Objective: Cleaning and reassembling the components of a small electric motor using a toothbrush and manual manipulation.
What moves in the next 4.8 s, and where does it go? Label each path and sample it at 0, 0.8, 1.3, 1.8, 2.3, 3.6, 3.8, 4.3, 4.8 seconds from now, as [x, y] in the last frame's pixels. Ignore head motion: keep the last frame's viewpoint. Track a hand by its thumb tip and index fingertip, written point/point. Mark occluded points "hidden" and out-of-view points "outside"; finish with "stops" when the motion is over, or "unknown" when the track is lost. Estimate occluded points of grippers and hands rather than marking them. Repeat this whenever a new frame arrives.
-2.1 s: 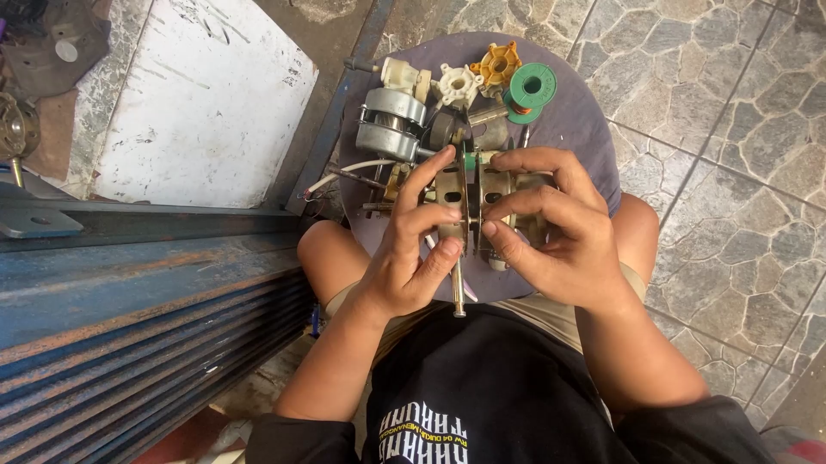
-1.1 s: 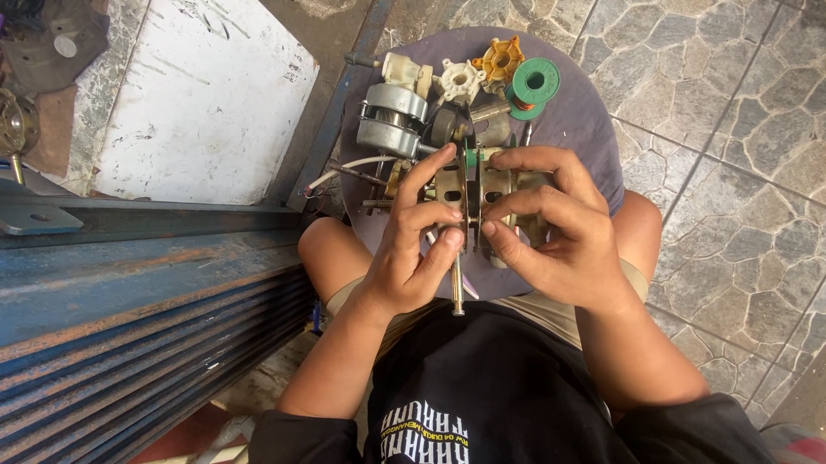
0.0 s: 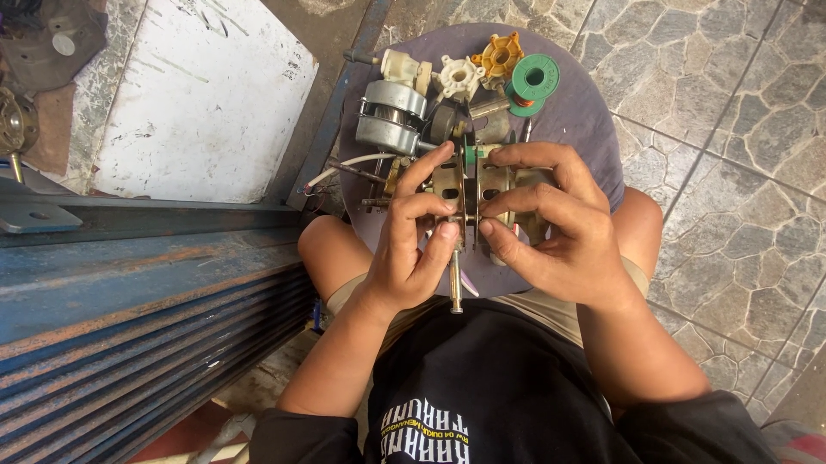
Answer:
brass-colored fan motor with white plastic gearbox: [479, 198] [478, 199] [478, 197] [483, 198] [510, 172] [488, 156] [494, 154] [512, 159] [514, 167]
left hand: [451, 221]/[451, 213] [457, 228]/[447, 212] [454, 231]/[446, 216] [459, 214]/[464, 202] [428, 249]/[431, 236] [434, 156]/[434, 143] [449, 162]/[449, 151] [502, 150]/[497, 143] [499, 130]/[496, 121]
right hand: [483, 217]/[483, 211] [484, 235]/[491, 217] [484, 231]/[488, 214] [467, 257]/[485, 148] [531, 236]/[542, 119] [484, 201]/[522, 110] [474, 205]/[521, 112] [483, 203]/[550, 127] [532, 189]/[545, 148]

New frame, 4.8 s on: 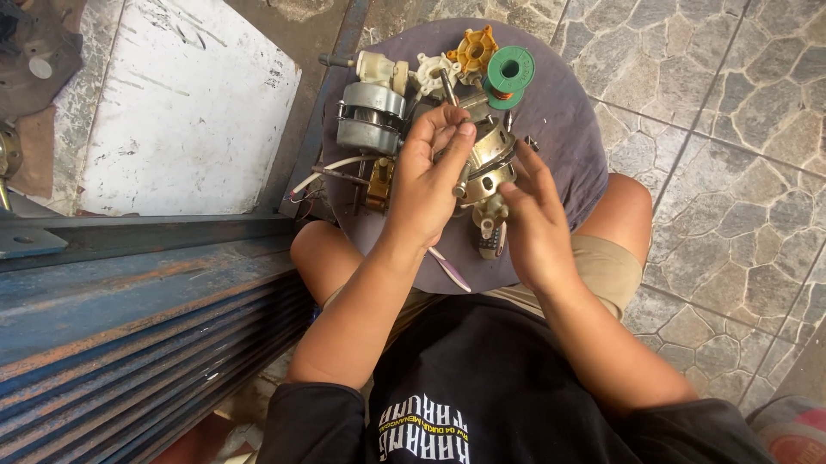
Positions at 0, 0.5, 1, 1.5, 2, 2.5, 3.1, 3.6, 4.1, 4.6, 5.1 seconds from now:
left hand: [467, 127]/[465, 118] [445, 118]/[443, 108] [478, 129]/[475, 113] [506, 125]/[511, 113] [488, 108]/[494, 96] [496, 121]/[501, 111] [487, 142]/[490, 130] [479, 152]/[481, 138] [473, 158]/[476, 147] [472, 164]/[475, 155] [436, 184]/[436, 169]
right hand: [506, 183]/[519, 141] [531, 185]/[528, 150] [520, 177]/[521, 151] [513, 194]/[505, 178] [529, 200]/[517, 178] [532, 201]/[516, 185] [542, 203]/[527, 184] [551, 157]/[535, 146] [530, 150]/[514, 142] stops

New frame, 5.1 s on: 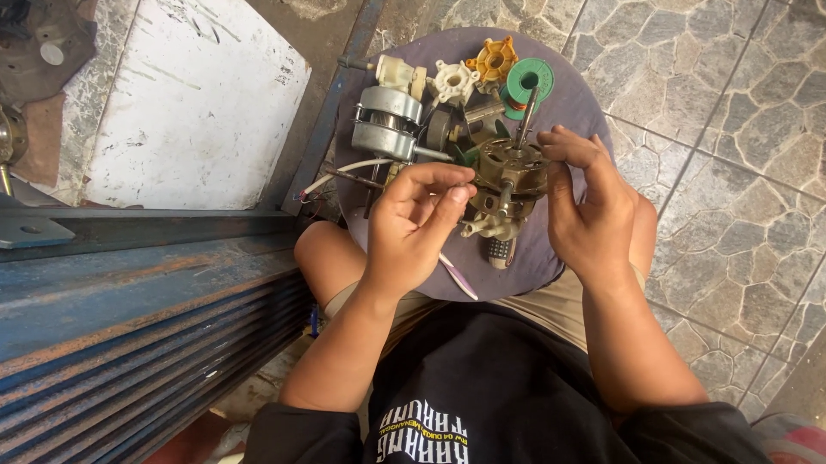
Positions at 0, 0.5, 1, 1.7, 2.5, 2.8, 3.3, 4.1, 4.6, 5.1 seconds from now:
small metal screw: hidden [527, 193] [495, 195] [476, 219] [477, 224] [469, 230] [445, 247] [443, 237] [447, 237] [434, 238]
tiny metal nut: [461, 186] [461, 196] [464, 196] [470, 218] [471, 224] [465, 230] [442, 247] [441, 237] [446, 237] [436, 239]
left hand: [460, 194]/[461, 178] [466, 209]/[458, 191] [470, 207]/[462, 191] [476, 226]/[466, 211] [464, 225]/[444, 181] [477, 245]/[449, 190] [425, 256]/[396, 200] [438, 231]/[411, 186] [434, 230]/[415, 188] [432, 250]/[421, 219]
right hand: [554, 158]/[540, 157] [521, 196]/[533, 185] [502, 192]/[503, 187] [489, 209]/[481, 211] [484, 224]/[493, 221] [479, 237]/[486, 236] [460, 252]/[453, 255] [453, 241]/[457, 242] [456, 241]/[462, 240] [444, 243]/[450, 243]

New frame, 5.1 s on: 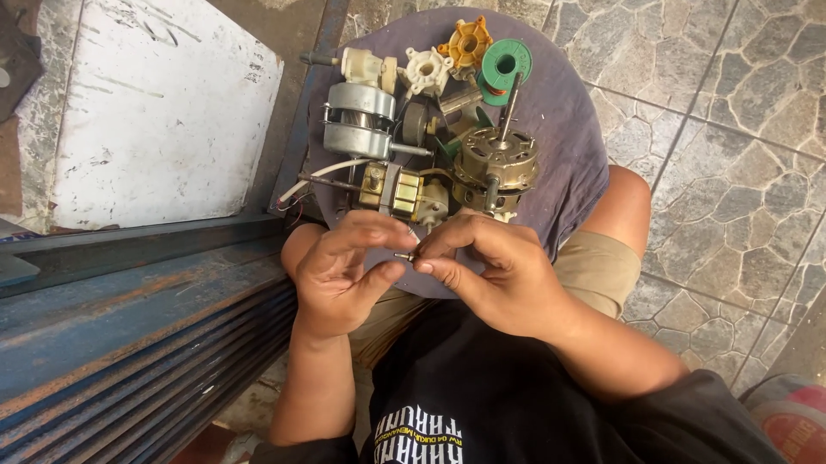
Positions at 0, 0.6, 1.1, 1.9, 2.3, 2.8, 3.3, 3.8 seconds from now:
brass-colored fan motor with white plastic gearbox: [496, 170] [496, 170] [496, 170] [497, 172] [505, 174] [474, 214] [388, 186] [460, 206]
small metal screw: [407, 256] [547, 109] [533, 132] hidden hidden hidden [530, 148] [530, 148]
tiny metal nut: [409, 256] [547, 109] hidden hidden hidden hidden hidden hidden
left hand: [409, 265]/[393, 235] [403, 274]/[391, 233] [451, 244]/[439, 200] [489, 246]/[461, 174] [485, 257]/[455, 180] [451, 260]/[392, 146] [357, 239]/[334, 166] [419, 263]/[393, 200]
right hand: [419, 260]/[424, 260] [552, 122]/[561, 112] [543, 127]/[544, 111] [480, 218]/[496, 141] [492, 217]/[514, 141] [516, 261]/[478, 155] [428, 335]/[447, 169] [476, 279]/[497, 157]

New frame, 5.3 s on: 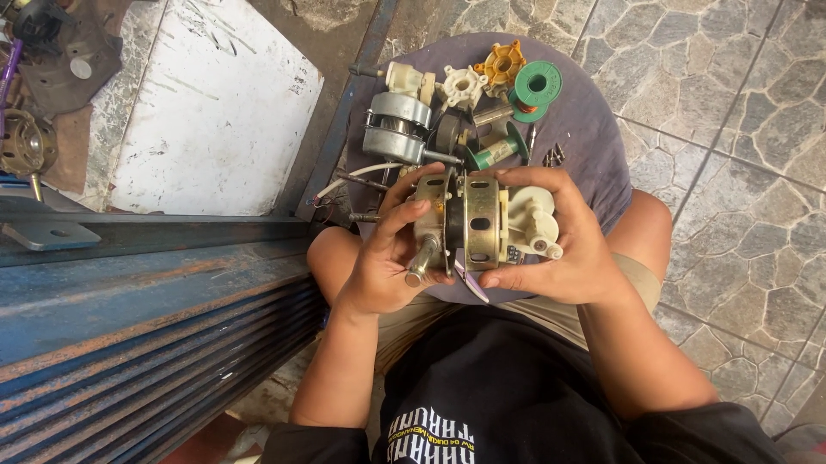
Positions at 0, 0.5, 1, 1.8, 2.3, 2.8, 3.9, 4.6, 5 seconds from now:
brass-colored fan motor with white plastic gearbox: [470, 223] [470, 219] [468, 216] [450, 210] [444, 212] [435, 215] [434, 216] [426, 214] [415, 237]
left hand: [464, 282]/[432, 203] [465, 279]/[433, 191] [464, 274]/[429, 186] [423, 254]/[397, 168] [405, 254]/[387, 174] [406, 269]/[391, 169] [410, 273]/[389, 174] [412, 264]/[386, 171] [400, 247]/[386, 172]
right hand: [473, 284]/[502, 177] [476, 282]/[505, 170] [472, 278]/[504, 170] [478, 266]/[509, 165] [448, 269]/[492, 185] [444, 273]/[483, 195] [438, 279]/[475, 201] [432, 281]/[457, 201] [491, 260]/[501, 199]

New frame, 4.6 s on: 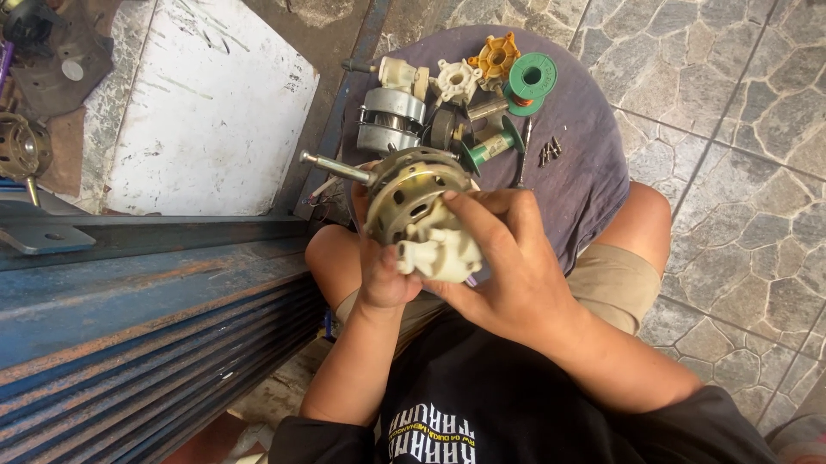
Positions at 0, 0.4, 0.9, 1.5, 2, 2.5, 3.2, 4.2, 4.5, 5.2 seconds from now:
brass-colored fan motor with white plastic gearbox: [421, 206] [410, 229] [417, 220] [418, 286] [429, 308] [446, 251] [424, 214] [427, 193] [426, 198] [426, 201]
left hand: [407, 256]/[380, 163] [395, 239]/[381, 165] [385, 244]/[380, 175] [394, 265]/[425, 234] [401, 275]/[413, 235] [346, 231]/[406, 214] [411, 247]/[382, 181] [403, 230]/[381, 165] [403, 232]/[384, 172] [399, 235]/[375, 174]
right hand: [427, 273]/[451, 192] [486, 251]/[496, 190] [477, 301]/[476, 217] [422, 357]/[439, 248] [421, 371]/[440, 264] [427, 304]/[464, 213] [455, 277]/[453, 164] [467, 248]/[477, 141] [470, 249]/[472, 143] [476, 258]/[478, 143]

